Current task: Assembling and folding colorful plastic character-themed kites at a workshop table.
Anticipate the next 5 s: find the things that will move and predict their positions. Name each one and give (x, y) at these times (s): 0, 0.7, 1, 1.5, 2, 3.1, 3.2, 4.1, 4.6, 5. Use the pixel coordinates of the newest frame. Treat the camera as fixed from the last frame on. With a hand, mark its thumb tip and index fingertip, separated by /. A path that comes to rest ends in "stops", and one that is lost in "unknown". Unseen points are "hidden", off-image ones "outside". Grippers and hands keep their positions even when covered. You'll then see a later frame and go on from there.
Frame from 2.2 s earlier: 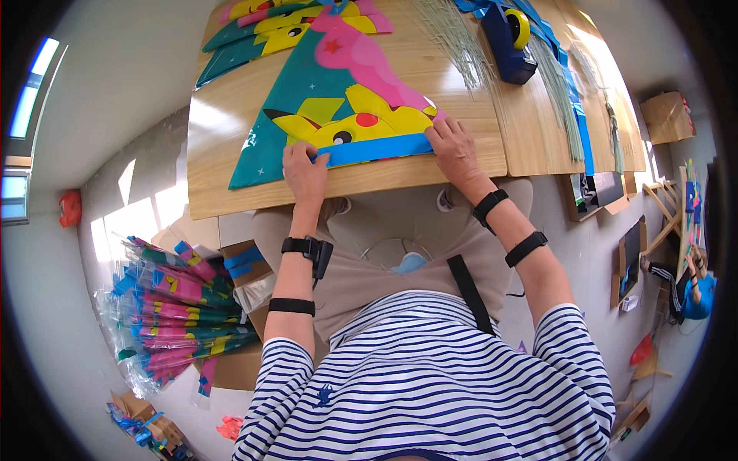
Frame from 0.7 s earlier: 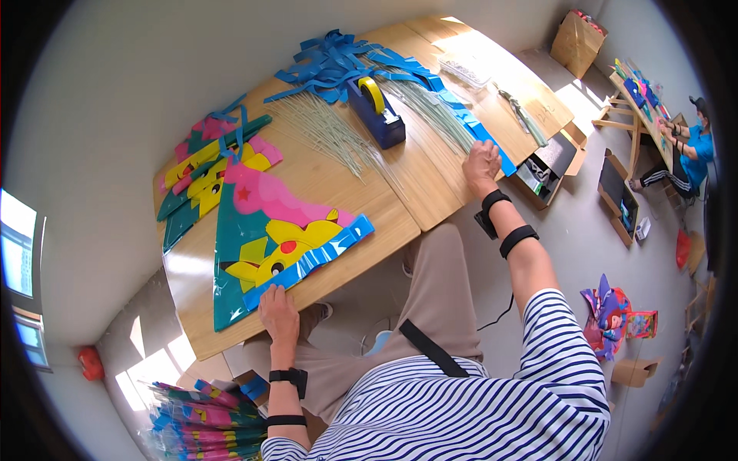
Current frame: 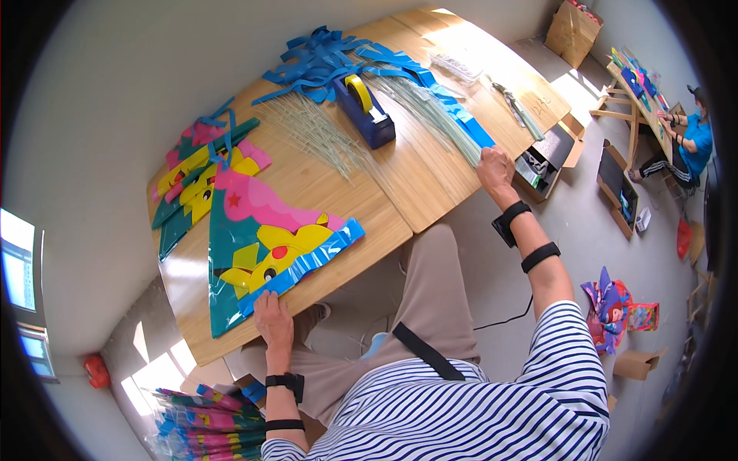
thin pale kite rod: hidden (467, 158) (497, 205) (405, 194) (267, 283) (290, 276) stops
right hand: (485, 160)/(484, 160) (486, 186)/(487, 183) (528, 263)/(525, 264) (467, 235)/(463, 232) (306, 260)/(297, 261) (308, 261)/(304, 263) (308, 261)/(305, 263) (313, 258)/(307, 260) stops

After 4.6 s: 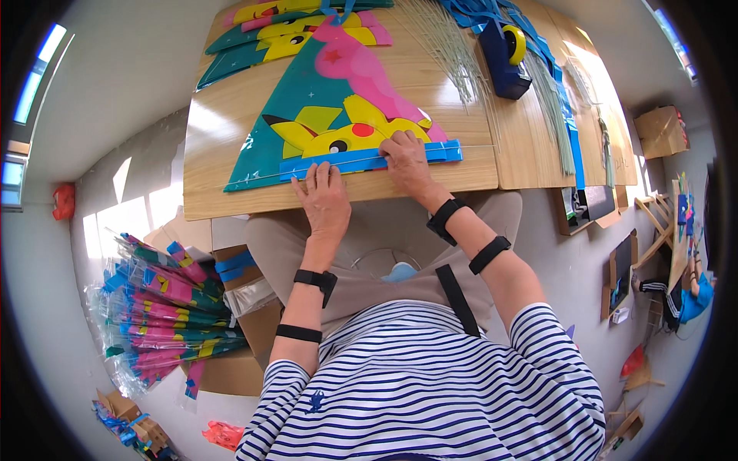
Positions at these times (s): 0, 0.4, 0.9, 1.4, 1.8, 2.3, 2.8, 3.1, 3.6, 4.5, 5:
right hand: (388, 154)/(383, 154) (387, 155)/(383, 155) (388, 156)/(383, 155) (389, 154)/(384, 155) (387, 155)/(385, 156) (388, 156)/(385, 155) (395, 159)/(393, 156) (395, 185)/(414, 148) (417, 177)/(435, 147) (522, 72)/(523, 78) (524, 106)/(515, 108)

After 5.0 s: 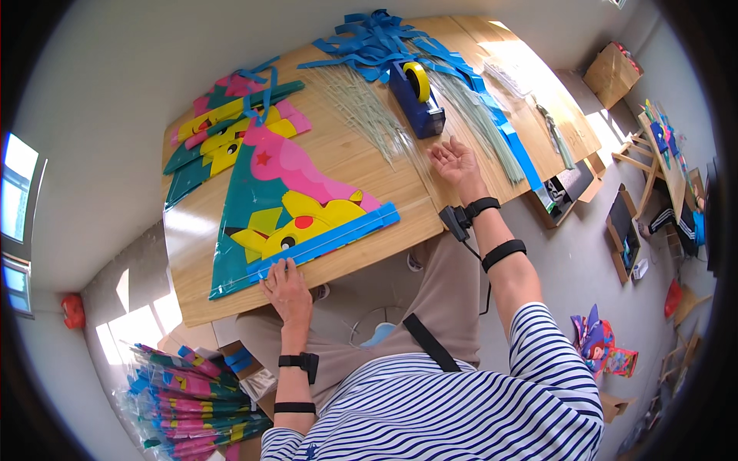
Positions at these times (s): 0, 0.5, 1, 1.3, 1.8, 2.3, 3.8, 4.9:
piece of clear tape: hidden (432, 130) (434, 135) (413, 138) (316, 246) stops
left hand: (300, 277)/(289, 261) (298, 278)/(287, 263) (299, 278)/(289, 263) (301, 278)/(289, 263) (308, 273)/(292, 259) (317, 272)/(302, 254) stops
right hand: (448, 135)/(442, 141) (437, 129)/(435, 129) (439, 135)/(438, 136) (407, 133)/(407, 134) (311, 243)/(317, 248) (319, 243)/(326, 248) (317, 241)/(321, 244) (323, 243)/(319, 242)

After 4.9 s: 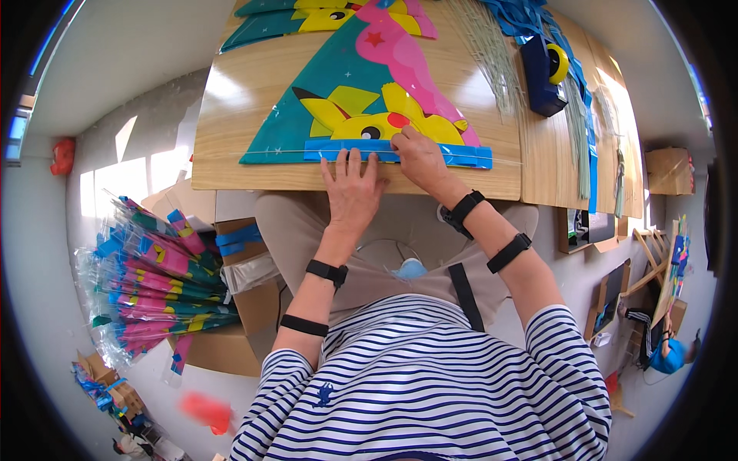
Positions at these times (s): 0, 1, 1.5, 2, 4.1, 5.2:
left hand: (383, 181)/(373, 155) (359, 166)/(361, 160) (354, 159)/(354, 156) (336, 163)/(337, 152) (356, 177)/(354, 151) (374, 193)/(363, 158)
right hand: (400, 151)/(397, 149) (396, 161)/(394, 149) (393, 159)/(391, 146) (395, 158)/(391, 145) (397, 145)/(403, 138) (416, 174)/(437, 133)

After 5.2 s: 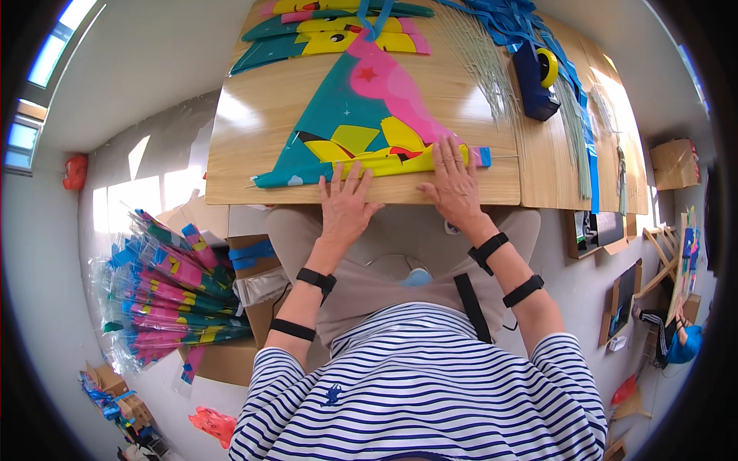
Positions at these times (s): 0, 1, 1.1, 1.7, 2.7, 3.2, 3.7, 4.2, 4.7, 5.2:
teal and pink Pikachu kite: (367, 124) (371, 118) (371, 118) (367, 121) (370, 123) (373, 120) (365, 122) (383, 131) (390, 135) (390, 135)
left hand: (379, 205)/(368, 172) (319, 124)/(305, 119) (319, 124)/(306, 120) (313, 125)/(303, 120) (319, 116)/(311, 113) (324, 112)/(317, 104) (302, 145)/(302, 137) (302, 148)/(302, 144) (303, 155)/(308, 151) (307, 161)/(309, 161)
right hand: (418, 186)/(436, 145) (379, 214)/(387, 165) (380, 215)/(387, 165) unknown

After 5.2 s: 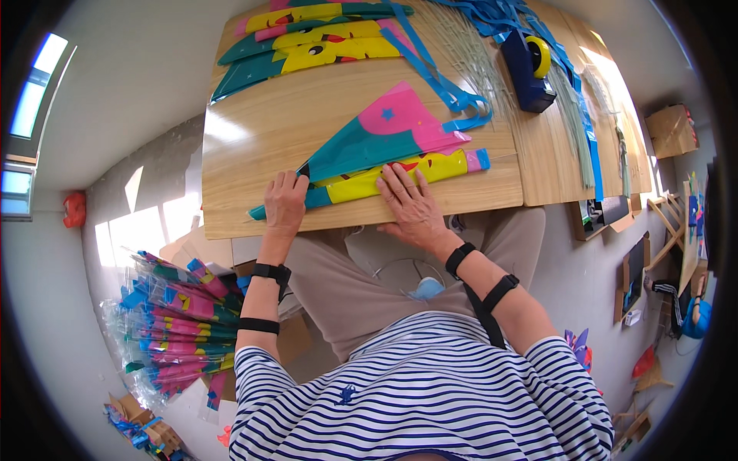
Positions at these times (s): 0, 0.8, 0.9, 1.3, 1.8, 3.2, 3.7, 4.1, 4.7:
left hand: (300, 186)/(303, 185) (299, 187)/(303, 184) (300, 187)/(304, 183) (311, 181)/(313, 174) (346, 168)/(348, 167) (358, 181)/(355, 179) (360, 179)/(357, 177) (312, 179)/(306, 174) (395, 154)/(387, 118)

